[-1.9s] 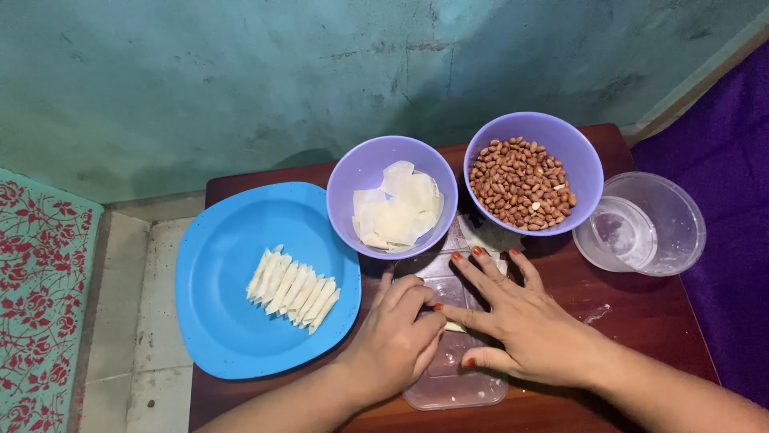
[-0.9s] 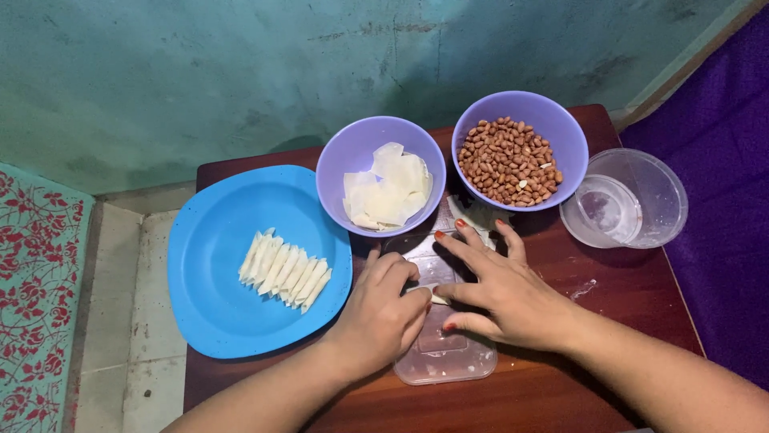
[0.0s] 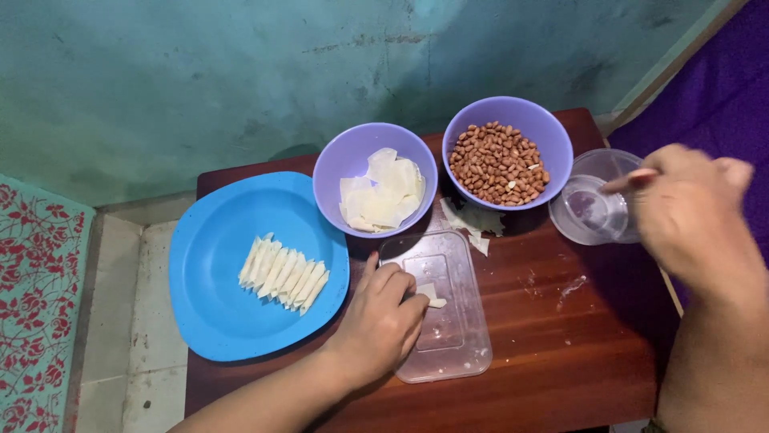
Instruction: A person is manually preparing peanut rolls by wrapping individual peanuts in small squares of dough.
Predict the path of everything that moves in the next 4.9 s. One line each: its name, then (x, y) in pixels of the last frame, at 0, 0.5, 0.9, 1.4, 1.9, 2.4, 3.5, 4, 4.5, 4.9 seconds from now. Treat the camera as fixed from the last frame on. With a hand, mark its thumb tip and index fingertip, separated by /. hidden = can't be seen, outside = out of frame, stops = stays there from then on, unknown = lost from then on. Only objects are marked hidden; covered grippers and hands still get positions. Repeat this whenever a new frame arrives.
left hand: (422, 313)/(425, 304) (419, 320)/(425, 297) (413, 325)/(419, 296) (412, 328)/(420, 296) (411, 329)/(420, 296) (413, 326)/(421, 295) (412, 326)/(422, 293) (419, 311)/(421, 287) (419, 306)/(421, 287) (419, 301)/(420, 288)
right hand: (649, 173)/(614, 198) (592, 168)/(603, 226) (482, 299)/(449, 278) (452, 310)/(422, 289) (461, 312)/(439, 290) (455, 311)/(431, 287) (461, 308)/(443, 291) (438, 309)/(440, 304) (436, 299)/(437, 297) (437, 297)/(435, 293)

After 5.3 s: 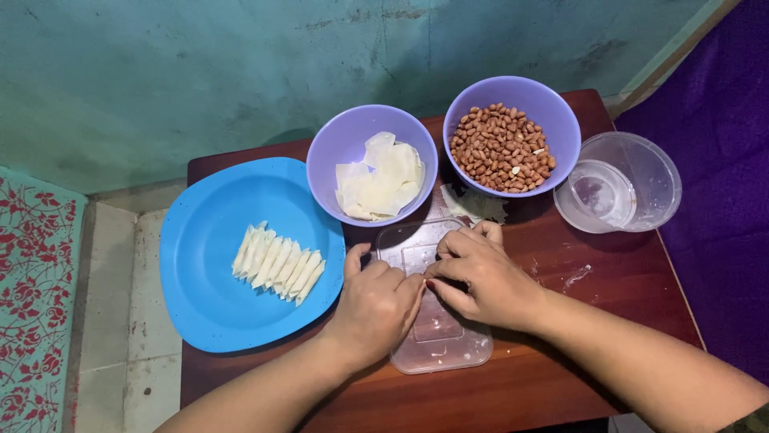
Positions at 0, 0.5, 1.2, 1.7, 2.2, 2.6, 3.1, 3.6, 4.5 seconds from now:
small pale dough wrapper roll: (425, 280) (425, 281) (428, 286) (425, 294) (430, 288) (437, 288) stops
left hand: (421, 283)/(419, 278) (421, 287)/(420, 275) (418, 297)/(420, 289) (416, 302)/(418, 298) (424, 303)/(429, 286) (426, 301)/(429, 288) (424, 302)/(431, 287) (426, 304)/(433, 288) (423, 305)/(426, 293)
right hand: (436, 281)/(435, 281) (437, 282)/(435, 282) (442, 311)/(428, 265) (444, 307)/(428, 297) (442, 292)/(433, 282) (445, 296)/(440, 289) (444, 298)/(439, 290) (444, 300)/(441, 294) (444, 297)/(439, 283)

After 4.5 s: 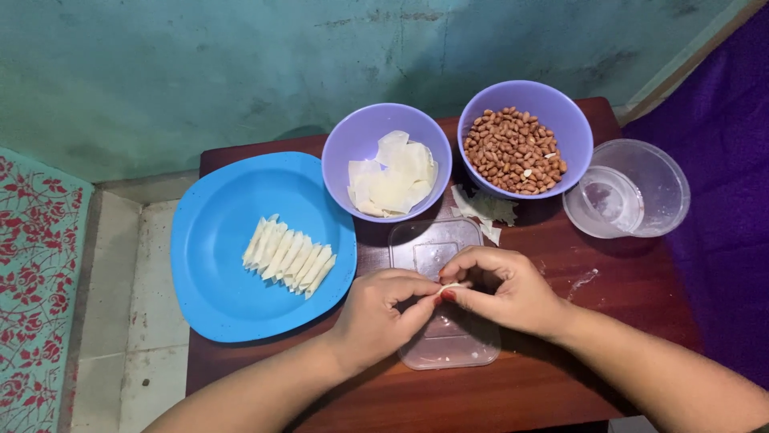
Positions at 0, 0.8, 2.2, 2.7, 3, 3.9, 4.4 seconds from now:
left hand: (432, 302)/(435, 290) (427, 302)/(431, 275) (429, 302)/(430, 261) (427, 301)/(435, 273) (425, 313)/(438, 280) (315, 292)/(318, 281) (318, 290)/(325, 284)
right hand: (452, 296)/(448, 281) (451, 298)/(441, 273) (451, 299)/(440, 258) (450, 300)/(439, 259) (449, 307)/(435, 260) (436, 294)/(431, 270) (438, 297)/(430, 283)

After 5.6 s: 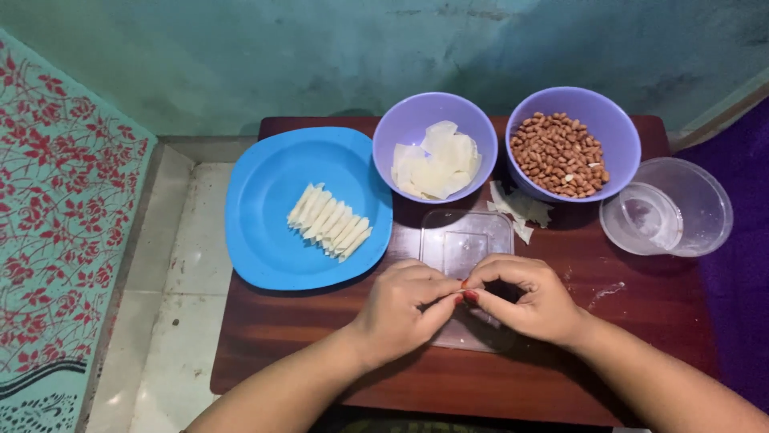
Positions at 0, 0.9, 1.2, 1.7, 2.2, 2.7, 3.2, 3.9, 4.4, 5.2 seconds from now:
small pale dough wrapper roll: (460, 291) (393, 269) (363, 245) (367, 245) (366, 236) (364, 234) (364, 237) (363, 241) (360, 247) (368, 244)
left hand: (455, 299)/(462, 289) (388, 278)/(396, 270) (357, 256)/(360, 254) (356, 260)/(359, 249) (351, 256)/(356, 257) (351, 252)/(356, 252) (351, 250)/(356, 254) (356, 251)/(355, 261) (345, 249)/(346, 255) (360, 251)/(361, 255)
right hand: (475, 297)/(470, 294) (454, 309)/(437, 285) (461, 306)/(446, 282) (470, 295)/(463, 272) (473, 295)/(463, 273) (474, 297)/(462, 277) (476, 296)/(463, 279) stops

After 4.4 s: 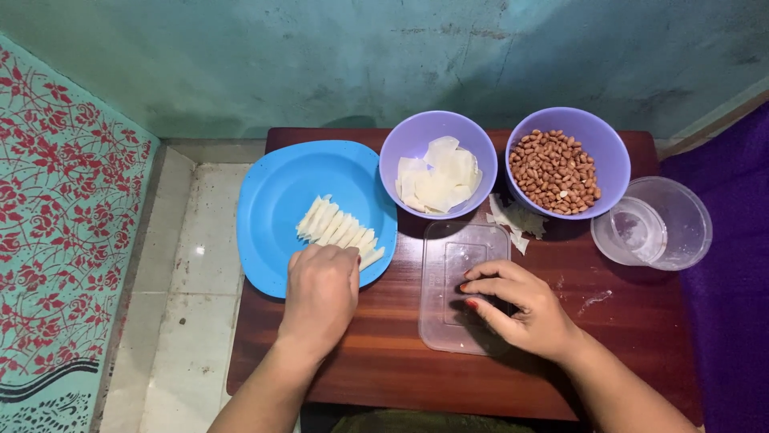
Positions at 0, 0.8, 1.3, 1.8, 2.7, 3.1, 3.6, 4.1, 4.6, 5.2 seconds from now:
small pale dough wrapper roll: (369, 259) (376, 254) (374, 252) (377, 264) (377, 263) (388, 270) (465, 298) (469, 298) (468, 298) (459, 276)
left hand: (356, 261)/(356, 266) (369, 261)/(370, 265) (369, 262)/(366, 268) (368, 270)/(370, 272) (366, 269)/(370, 272) (380, 277)/(378, 285) (461, 303)/(464, 294) (472, 315)/(475, 292) (459, 309)/(468, 293) (448, 280)/(456, 262)

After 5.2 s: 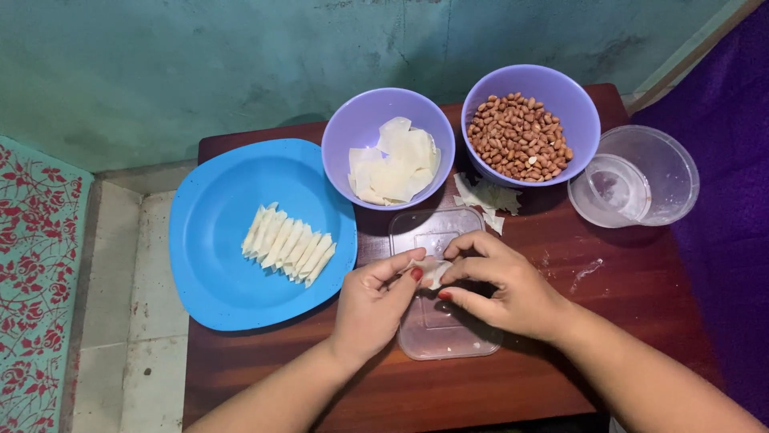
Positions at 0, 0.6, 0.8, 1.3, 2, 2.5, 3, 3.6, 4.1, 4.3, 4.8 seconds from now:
small pale dough wrapper roll: (430, 272) (446, 290) (444, 280) (434, 281) (431, 263) (431, 264) (428, 261) (430, 273) stops
left hand: (418, 278)/(425, 256) (431, 291)/(434, 283) (428, 290)/(433, 281) (420, 285)/(417, 259) (417, 317)/(411, 318) (421, 287)/(421, 281) (441, 308)/(445, 294) (426, 302)/(427, 292) (435, 290)/(434, 288) (426, 293)/(431, 284) (423, 298)/(427, 291)
right hand: (451, 297)/(444, 281) (457, 284)/(450, 278) (458, 283)/(449, 260) (454, 297)/(457, 271) (457, 280)/(446, 256) (455, 302)/(449, 284) (473, 280)/(451, 266) (464, 281)/(441, 270) (466, 282)/(447, 274) (465, 285)/(447, 276) (448, 298)/(442, 284)

